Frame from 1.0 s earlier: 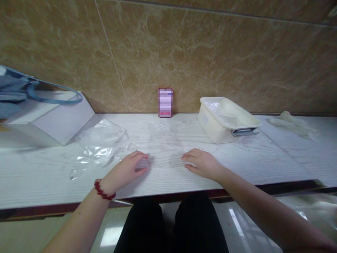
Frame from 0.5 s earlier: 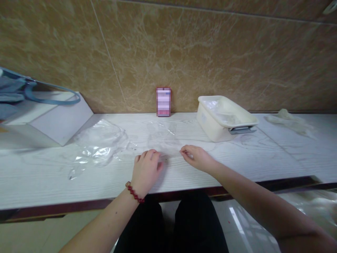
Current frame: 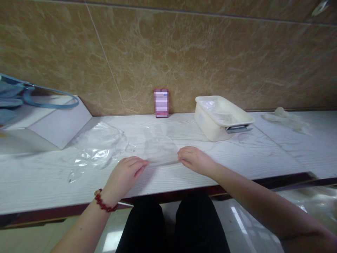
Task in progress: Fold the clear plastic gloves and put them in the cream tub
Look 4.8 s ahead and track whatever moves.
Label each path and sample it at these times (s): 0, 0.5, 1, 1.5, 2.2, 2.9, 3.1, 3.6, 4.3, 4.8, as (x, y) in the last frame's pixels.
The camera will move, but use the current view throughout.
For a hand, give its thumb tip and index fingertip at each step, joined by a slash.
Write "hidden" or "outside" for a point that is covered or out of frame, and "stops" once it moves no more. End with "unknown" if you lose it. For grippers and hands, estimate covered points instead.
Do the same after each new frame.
clear plastic glove: (161, 148) (159, 148) (159, 141) (158, 141) (159, 141) (160, 141) (160, 141) (159, 142) (162, 140) (164, 141)
left hand: (144, 168)/(149, 166) (141, 157)/(142, 158) (146, 132)/(146, 135) (146, 133)/(144, 131) (146, 142)/(142, 135) (159, 141)/(162, 136) (160, 145)/(163, 136) (158, 147)/(153, 136) (166, 155)/(165, 156) (164, 147)/(165, 147)
right hand: (181, 161)/(179, 161) (179, 152)/(178, 151) (173, 134)/(174, 135) (172, 135)/(174, 136) (172, 134)/(174, 134) (164, 135)/(161, 132) (163, 140)/(159, 134) (162, 140)/(166, 132) (176, 147)/(172, 147) (172, 152)/(168, 144)

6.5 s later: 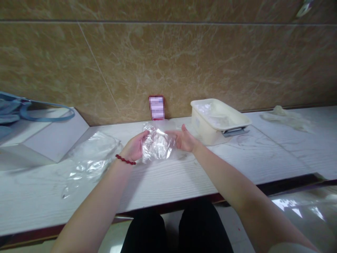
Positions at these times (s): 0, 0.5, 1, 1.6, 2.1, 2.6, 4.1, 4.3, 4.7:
clear plastic glove: (158, 143) (158, 148) (158, 142) (161, 142) (159, 140) (161, 136) (222, 117) (225, 118) (223, 120)
left hand: (149, 132)/(158, 133) (151, 144)/(155, 134) (150, 143)/(152, 135) (146, 139)/(149, 140) (155, 142)/(153, 135) (152, 137)/(151, 129) (216, 116)/(218, 111) (215, 121)/(218, 117) (225, 130)/(212, 124)
right hand: (176, 127)/(165, 133) (167, 141)/(164, 141) (168, 141)/(166, 138) (173, 137)/(174, 136) (166, 142)/(167, 134) (169, 142)/(168, 127) (234, 114)/(229, 108) (236, 119)/(230, 113) (238, 124)/(228, 119)

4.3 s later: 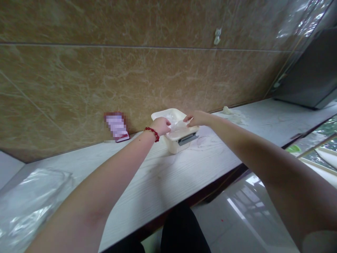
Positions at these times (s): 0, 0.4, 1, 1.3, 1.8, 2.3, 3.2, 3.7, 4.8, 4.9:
left hand: (170, 132)/(172, 128) (180, 139)/(171, 134) (174, 137)/(174, 136) (176, 137)/(172, 136) (184, 129)/(180, 132) unknown
right hand: (188, 127)/(184, 123) (190, 131)/(184, 127) (192, 130)/(187, 128) (190, 131)/(187, 129) (189, 132)/(185, 129) (190, 131)/(187, 130) (184, 143)/(180, 140) (123, 175)/(121, 173) (128, 171)/(126, 168) (128, 171)/(127, 168)

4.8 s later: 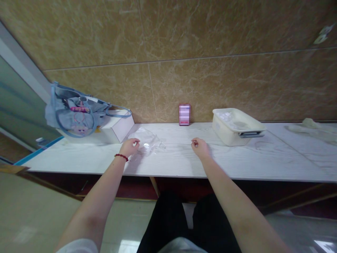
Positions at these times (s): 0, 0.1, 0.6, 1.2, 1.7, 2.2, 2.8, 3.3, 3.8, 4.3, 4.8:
clear plastic glove: (146, 145) (146, 145) (149, 142) (150, 132) (175, 141) (207, 150) (197, 127) (197, 128) (197, 135) (194, 136) (188, 128)
left hand: (140, 144)/(141, 142) (144, 142)/(143, 140) (155, 141)/(154, 142) (150, 115)/(152, 112) (164, 134)/(166, 129) (184, 136)/(187, 122) (187, 114)/(187, 113) (187, 114)/(186, 113) (188, 124)/(186, 123) (184, 131)/(184, 128) (181, 116)/(178, 118)
right hand: (194, 143)/(192, 141) (193, 143)/(192, 141) (194, 143)/(192, 141) (191, 141)/(190, 138) (189, 137)/(189, 138) (201, 143)/(194, 140) (201, 112)/(198, 112) (200, 120)/(200, 120) (199, 121)/(200, 121) (190, 124)/(192, 125) (195, 123)/(194, 122)

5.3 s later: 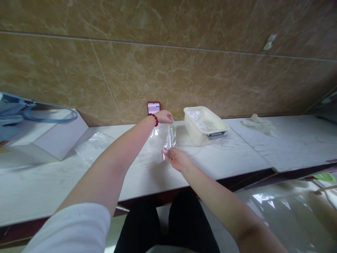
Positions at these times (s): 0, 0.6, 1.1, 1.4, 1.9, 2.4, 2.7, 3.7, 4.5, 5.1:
clear plastic glove: (165, 138) (167, 148) (157, 127) (155, 120) (157, 141) (158, 142) (158, 142) (157, 150) stops
left hand: (172, 124)/(172, 121) (170, 156)/(164, 137) (148, 114)/(150, 112) (149, 110)/(150, 111) (151, 153)/(153, 153) (153, 164)/(151, 164) (169, 166)/(165, 155) (172, 179)/(168, 160) unknown
right hand: (169, 150)/(170, 148) (173, 141)/(175, 140) (162, 114)/(162, 113) (163, 113)/(164, 114) (164, 151)/(167, 143) (167, 152)/(169, 145) (160, 148)/(160, 145) (161, 151)/(161, 151) (155, 129)/(157, 129) (154, 122)/(153, 122)

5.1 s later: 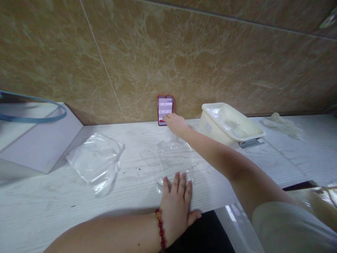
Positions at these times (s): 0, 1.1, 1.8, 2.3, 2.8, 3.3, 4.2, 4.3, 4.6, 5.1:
right hand: (168, 121)/(165, 121) (161, 146)/(160, 145) (162, 143)/(161, 143) (158, 136)/(152, 136) (158, 129)/(156, 130) (168, 134)/(163, 132) (175, 149)/(170, 147) (170, 159)/(164, 158) (169, 163)/(161, 161) (166, 165)/(158, 162)

